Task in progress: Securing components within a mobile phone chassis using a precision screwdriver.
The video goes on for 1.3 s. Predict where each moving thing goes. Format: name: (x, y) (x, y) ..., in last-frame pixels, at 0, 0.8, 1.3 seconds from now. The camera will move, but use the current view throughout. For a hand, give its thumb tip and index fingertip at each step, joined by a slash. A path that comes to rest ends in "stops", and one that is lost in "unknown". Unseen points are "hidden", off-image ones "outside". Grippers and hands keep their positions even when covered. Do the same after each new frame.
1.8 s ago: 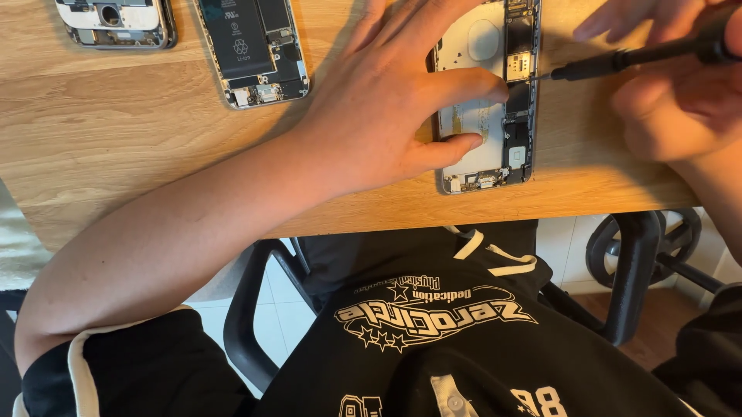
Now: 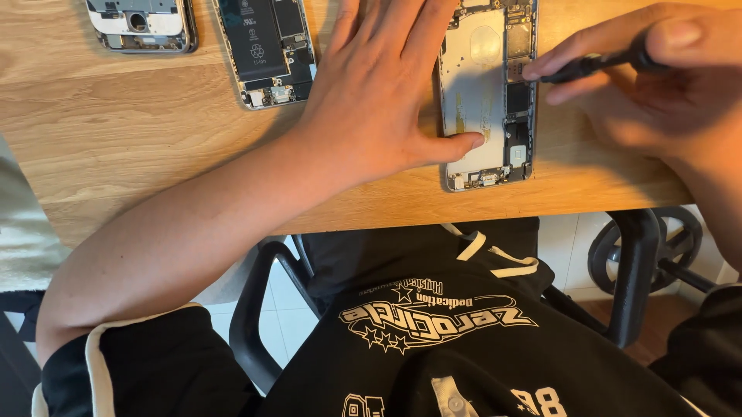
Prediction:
black precision screwdriver: (609, 60) (512, 11) (547, 6)
left hand: (483, 145)/outside (479, 145)/outside (482, 90)/(480, 66)
right hand: (612, 67)/(545, 72) (484, 26)/(483, 34) (555, 6)/outside

